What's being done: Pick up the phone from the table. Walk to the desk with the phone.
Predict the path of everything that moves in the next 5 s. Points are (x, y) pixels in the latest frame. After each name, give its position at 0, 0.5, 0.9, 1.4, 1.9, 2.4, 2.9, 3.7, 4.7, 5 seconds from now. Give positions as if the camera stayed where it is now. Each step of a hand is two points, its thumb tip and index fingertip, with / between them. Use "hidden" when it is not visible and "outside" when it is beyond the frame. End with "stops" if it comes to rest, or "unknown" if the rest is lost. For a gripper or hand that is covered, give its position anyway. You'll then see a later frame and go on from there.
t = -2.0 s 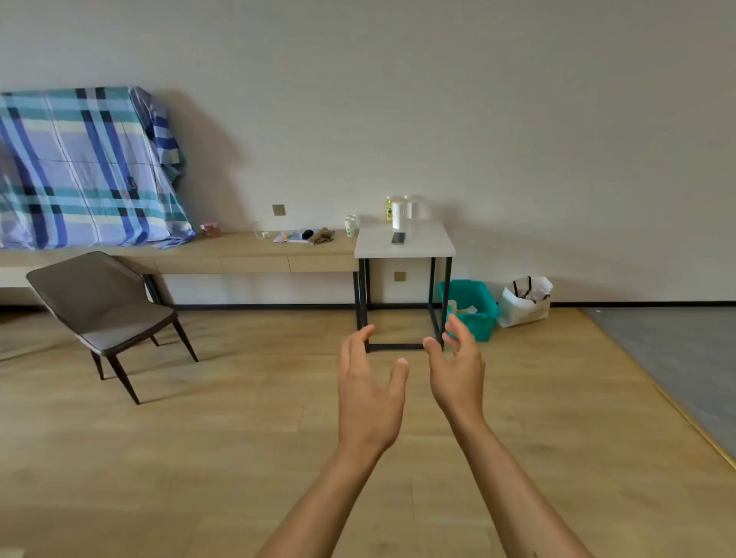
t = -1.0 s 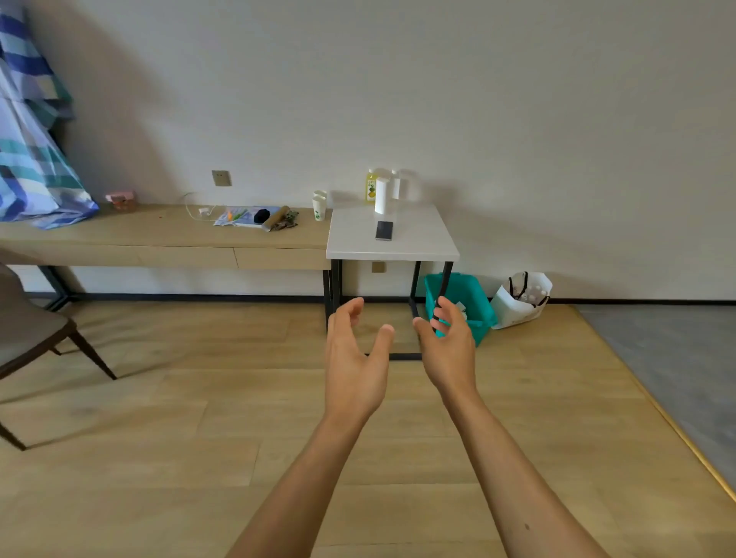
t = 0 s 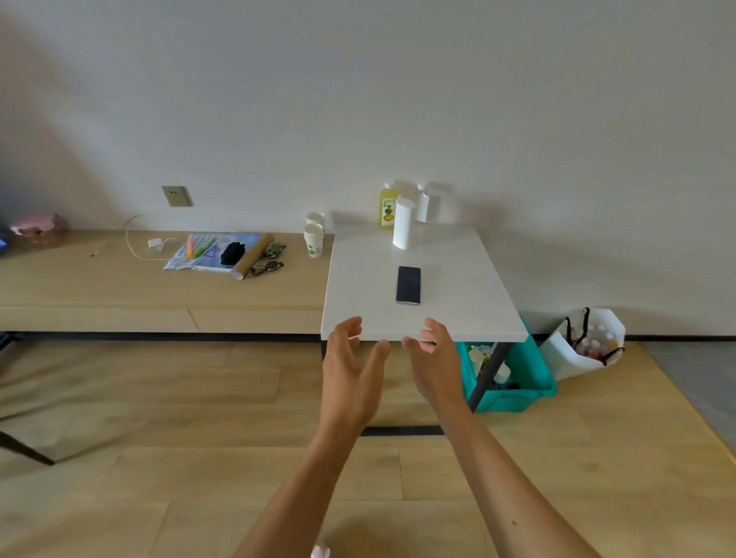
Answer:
dark smartphone: (408, 285) (408, 285) (408, 282) (407, 291) (374, 285) (247, 299) (39, 382) outside outside outside
left hand: (382, 336)/(362, 313) (359, 245)/(349, 236) (358, 220)/(350, 216) (354, 218)/(348, 218) (331, 219)/(323, 222) (177, 275)/(167, 282) outside outside outside outside
right hand: (405, 330)/(429, 313) (394, 275)/(411, 271) (398, 271)/(417, 273) (397, 282)/(416, 284) (367, 277)/(368, 280) (231, 274)/(233, 296) outside/(11, 391) outside outside outside

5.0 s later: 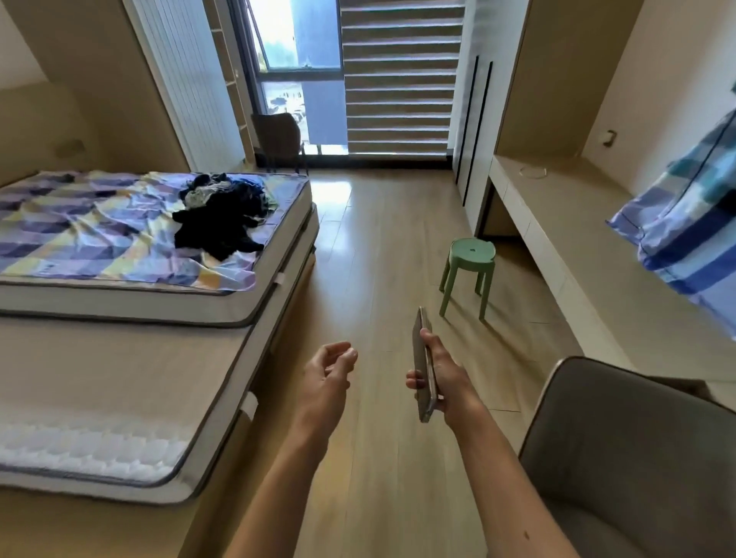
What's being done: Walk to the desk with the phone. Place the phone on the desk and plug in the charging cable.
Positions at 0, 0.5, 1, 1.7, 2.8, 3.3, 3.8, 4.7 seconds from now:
dark smartphone: (423, 365) (423, 237) (430, 183) (435, 143) (505, 126) (532, 129) (539, 133) (541, 160)
left hand: (354, 349)/(358, 343) (378, 213)/(380, 215) (401, 160)/(403, 161) (412, 127)/(414, 129) (503, 108)/(504, 113) (534, 122)/(533, 132) (539, 132)/(540, 139) (539, 162)/(540, 162)
right hand: (420, 331)/(412, 354) (422, 212)/(419, 238) (431, 168)/(430, 185) (437, 131)/(434, 147) (510, 116)/(506, 130) (540, 128)/(531, 133) (544, 130)/(538, 138) (530, 160)/(526, 163)

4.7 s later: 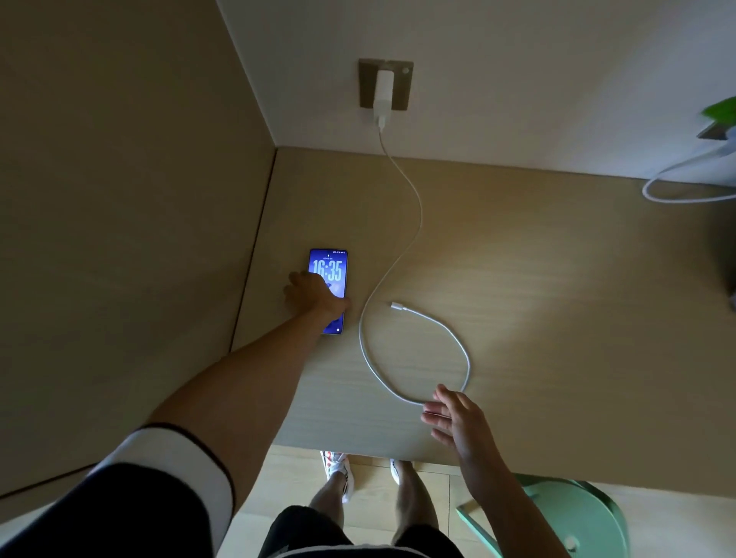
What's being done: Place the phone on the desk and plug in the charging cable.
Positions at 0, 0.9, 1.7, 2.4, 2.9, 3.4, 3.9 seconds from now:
white charging cable: (366, 306) (356, 312) (344, 325) (354, 322) (358, 318) stops
left hand: (347, 305)/(316, 287) (297, 361)/(275, 357) (314, 286)/(301, 302) (356, 314)/(311, 279) (359, 310)/(311, 277) (355, 310)/(314, 280) (353, 312)/(309, 276)
right hand: (438, 390)/(428, 397) (406, 318)/(412, 299) (335, 351)/(343, 356) (329, 343)/(335, 352) (335, 340)/(339, 348) (329, 331)/(337, 340) (341, 349)/(348, 354)

